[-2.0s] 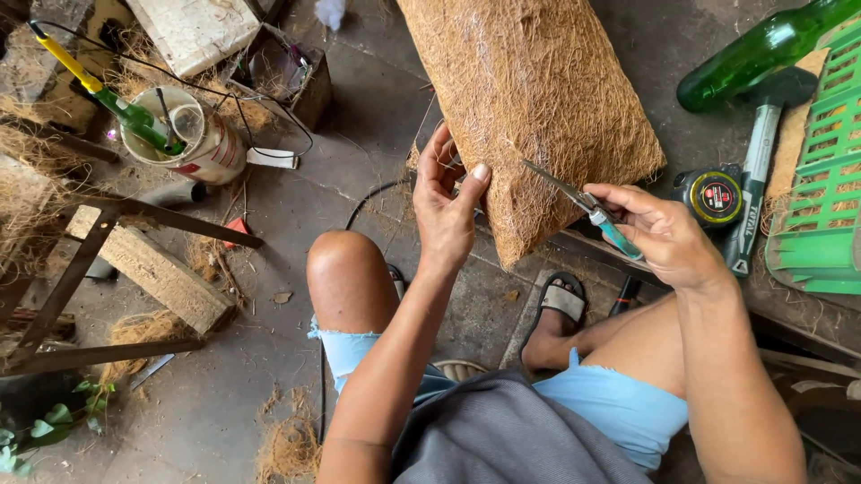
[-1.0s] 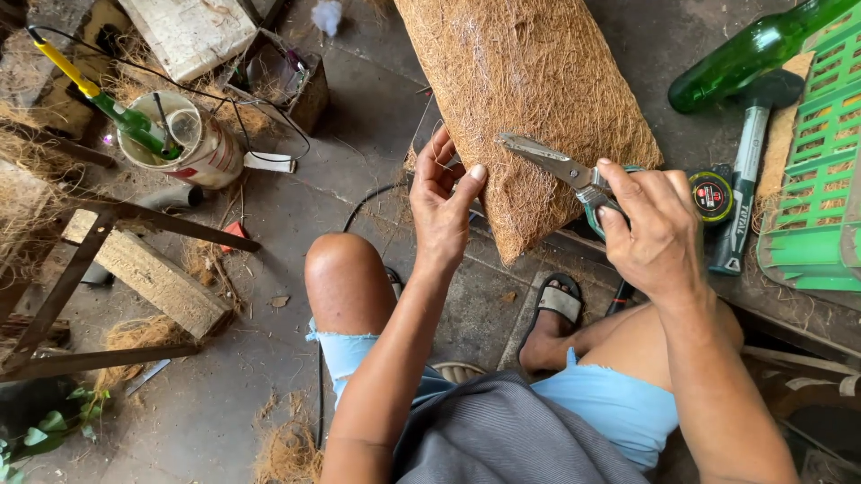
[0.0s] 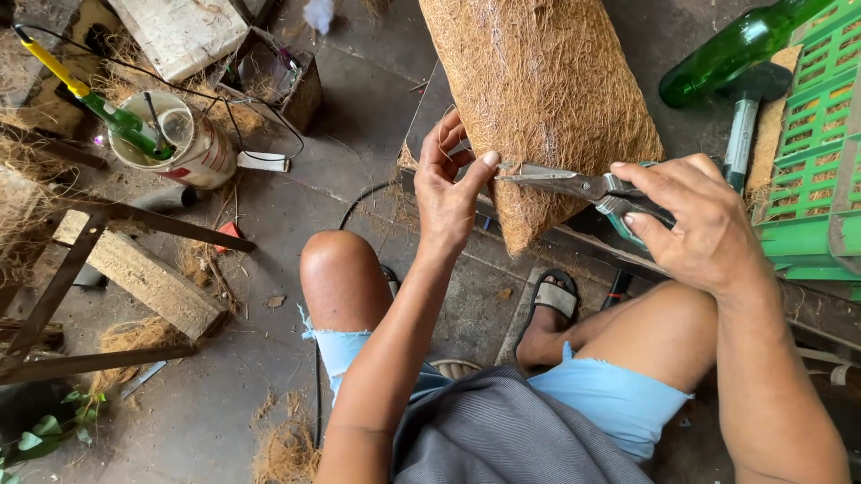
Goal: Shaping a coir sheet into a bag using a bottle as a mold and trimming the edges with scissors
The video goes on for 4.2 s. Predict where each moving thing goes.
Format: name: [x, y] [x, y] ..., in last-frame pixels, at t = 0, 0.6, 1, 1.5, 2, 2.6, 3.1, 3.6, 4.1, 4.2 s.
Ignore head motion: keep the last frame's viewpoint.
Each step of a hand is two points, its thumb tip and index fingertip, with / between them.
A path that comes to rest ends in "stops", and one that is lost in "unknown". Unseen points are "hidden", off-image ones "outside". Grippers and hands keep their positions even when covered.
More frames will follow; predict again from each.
teal-handled scissors: [592, 188] [601, 207] [598, 198] [588, 202] [572, 196] [548, 205] [536, 209] [659, 224] [781, 189] [776, 190]
left hand: [494, 162]/[461, 113] [486, 147]/[461, 109] [492, 144]/[464, 105] [485, 159]/[460, 140] [484, 198]/[471, 194] [452, 194]/[456, 180] [454, 199]/[457, 187] [368, 96]/[365, 84] outside outside
right hand: [636, 220]/[621, 169] [636, 246]/[625, 190] [640, 228]/[628, 183] [625, 225]/[615, 187] [595, 226]/[590, 181] [577, 231]/[566, 188] [574, 224]/[561, 193] [654, 262]/[676, 225] [793, 227]/[812, 207] [795, 218]/[812, 201]

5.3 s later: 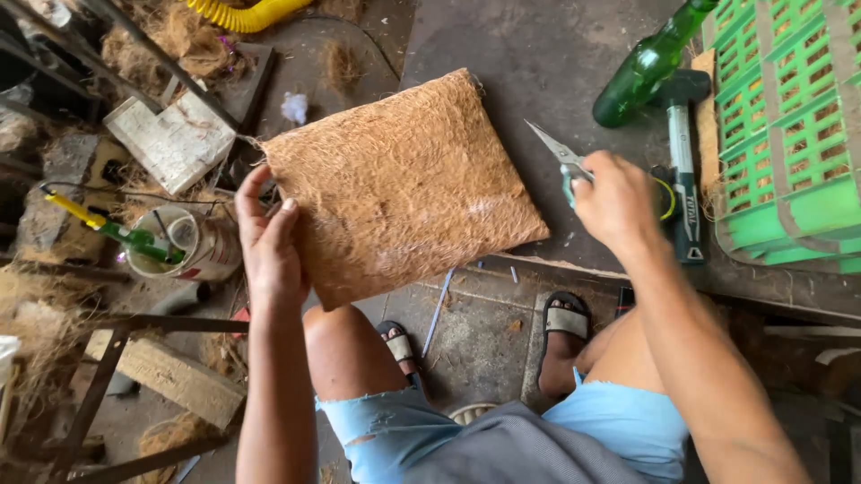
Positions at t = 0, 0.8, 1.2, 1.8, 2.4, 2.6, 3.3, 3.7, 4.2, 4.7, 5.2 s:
brown coir fiber bag: [401, 188] [388, 193] [386, 198] [277, 63] [459, 125] [467, 122] [476, 127] [474, 127] [484, 136] [484, 129] [490, 142]
teal-handled scissors: [570, 161] [544, 166] [544, 166] [536, 174] [710, 221] [707, 174] [695, 10] [650, 27] [681, 120] stops
rubber mallet: [681, 151] [681, 151] [681, 151] [681, 151] [681, 151] [681, 151] [681, 151] [681, 151] [680, 153] [678, 179] [591, 318]
left hand: [290, 209]/[265, 173] [277, 213]/[250, 179] [268, 214]/[287, 201] [304, 111]/[320, 18] [494, 233]/[520, 197] [497, 228]/[512, 200] [476, 194]/[476, 157] [468, 191]/[469, 153] [440, 186]/[460, 137] [439, 188]/[438, 145] [441, 212]/[425, 156]
right hand: [586, 187]/[588, 172] [685, 221]/[674, 167] [667, 224]/[676, 168] [536, 189]/[553, 167] [707, 229]/[743, 185] [694, 171]/[728, 118] [654, 37]/[646, 23] [670, 65]/[654, 38] [681, 240]/[697, 198] [703, 255]/[718, 206] [634, 430]/[636, 370]

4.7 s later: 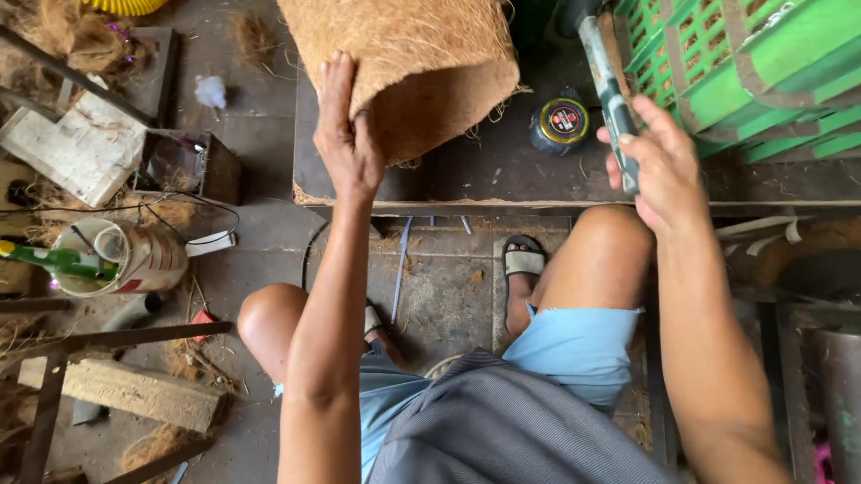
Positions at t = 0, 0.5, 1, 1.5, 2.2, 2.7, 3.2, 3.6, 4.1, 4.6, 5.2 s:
brown coir fiber bag: [404, 47] [414, 64] [409, 54] [409, 61] [408, 67] [430, 94] [419, 90] [404, 49] [397, 51] [399, 42] [414, 52]
rubber mallet: [603, 81] [537, 230] [445, 167] [427, 145] [420, 130] [409, 101] [393, 85] [430, 134] hidden hidden [436, 156]
left hand: [364, 108]/[352, 58] [373, 137]/[346, 78] [371, 138]/[344, 83] [367, 138]/[341, 85] [364, 141]/[339, 87] [365, 73]/[362, 43] [354, 50]/[359, 41] [384, 104]/[373, 57] [391, 107]/[383, 62] [391, 98]/[381, 54] [399, 111]/[387, 63]
right hand: [627, 147]/[639, 99] [579, 321]/[576, 267] [485, 240]/[474, 198] [465, 223]/[448, 177] [444, 178]/[424, 130] [445, 153]/[425, 122] [440, 135]/[419, 108] [423, 95]/[413, 88] [387, 117]/[386, 138] [424, 138]/[417, 129] [458, 210]/[461, 175]

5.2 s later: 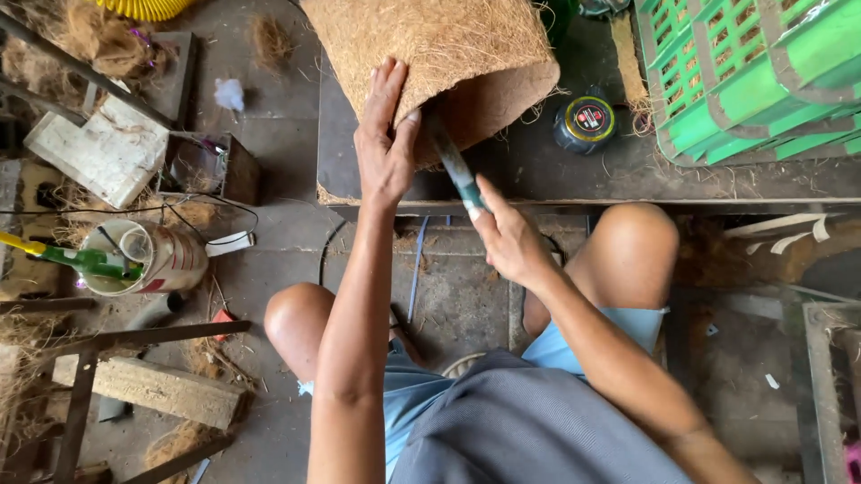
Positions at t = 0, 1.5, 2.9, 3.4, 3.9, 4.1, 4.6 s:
brown coir fiber bag: [433, 56] [104, 91] [349, 48] [397, 66] [399, 69] [387, 63] [222, 69]
rubber mallet: [452, 159] [555, 218] [477, 180] [428, 168] [442, 169] [441, 170] [541, 262]
left hand: [419, 117]/[406, 69] [111, 186]/[124, 147] [367, 104]/[356, 65] [394, 121]/[386, 81] [391, 125]/[383, 80] [365, 108]/[355, 67] [198, 163]/[203, 141]
right hand: [479, 213]/[480, 178] [604, 336]/[562, 270] [519, 258]/[514, 205] [464, 226]/[457, 182] [480, 237]/[474, 190] [496, 243]/[486, 194] [611, 340]/[556, 298]

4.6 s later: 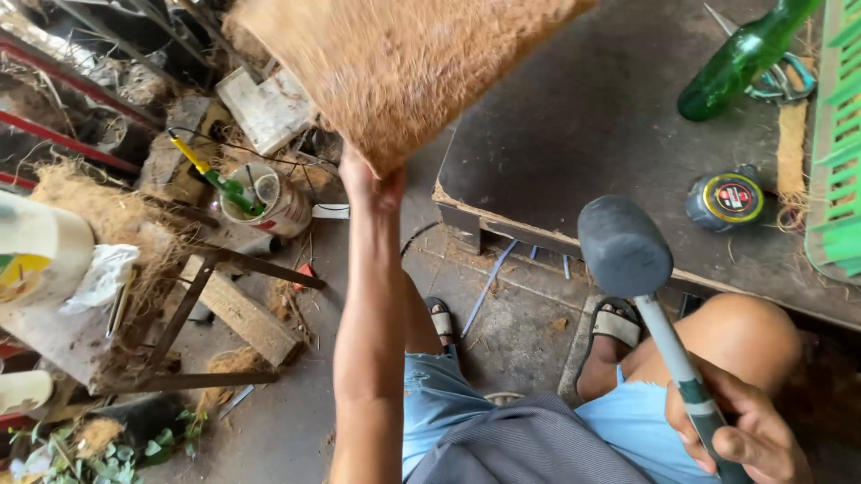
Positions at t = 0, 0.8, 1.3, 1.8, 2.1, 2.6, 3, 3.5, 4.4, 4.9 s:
brown coir fiber bag: [404, 54] [443, 76] [565, 87] [564, 116] [560, 126] [563, 126] [562, 127] [473, 92] [475, 115] [472, 116]
rubber mallet: [657, 323] [639, 279] [645, 247] [549, 162] [550, 164] [554, 165] [551, 176] [640, 314] [637, 268] [644, 264]
left hand: [356, 129]/[362, 111] [402, 130]/[415, 126] [520, 92]/[530, 50] [523, 133]/[534, 92] [520, 139]/[532, 98] [522, 142]/[534, 101] [521, 143]/[534, 102] [399, 87]/[394, 56] [407, 194]/[416, 179] [407, 197]/[414, 181]
right hand: [720, 431]/[658, 365] [677, 388]/[658, 312] [668, 368]/[677, 297] [564, 223]/[568, 183] [566, 218]/[568, 179] [566, 220]/[572, 184] [564, 230]/[567, 192] [693, 413]/[656, 341] [665, 357]/[634, 304] [667, 350]/[640, 301]

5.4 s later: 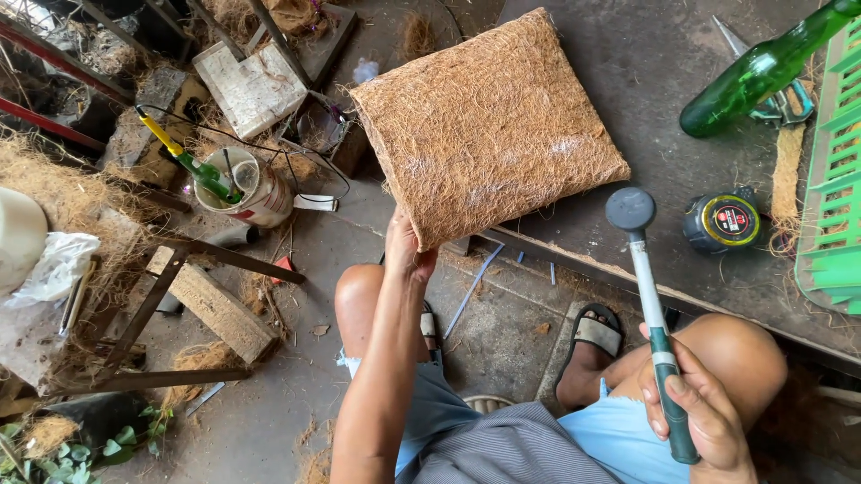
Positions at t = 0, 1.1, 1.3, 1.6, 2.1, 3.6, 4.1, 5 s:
brown coir fiber bag: [488, 129] [557, 122] [555, 126] [560, 125] [551, 119] [506, 136] [495, 143] [501, 145]
rubber mallet: [648, 296] [586, 204] [575, 212] [571, 217] [559, 199] [631, 243] stops
left hand: [416, 199]/[420, 181] [525, 151]/[543, 112] [527, 151]/[545, 113] [527, 156]/[546, 113] [517, 148]/[534, 105] [429, 237]/[421, 222] [421, 227]/[409, 218] [432, 222]/[436, 213]
right hand: [670, 380]/[644, 329] [593, 291]/[604, 244] [585, 281]/[592, 234] [585, 299]/[594, 252] [579, 264]/[585, 218] [530, 233]/[536, 206] [535, 235]/[539, 213] [532, 238]/[538, 215]

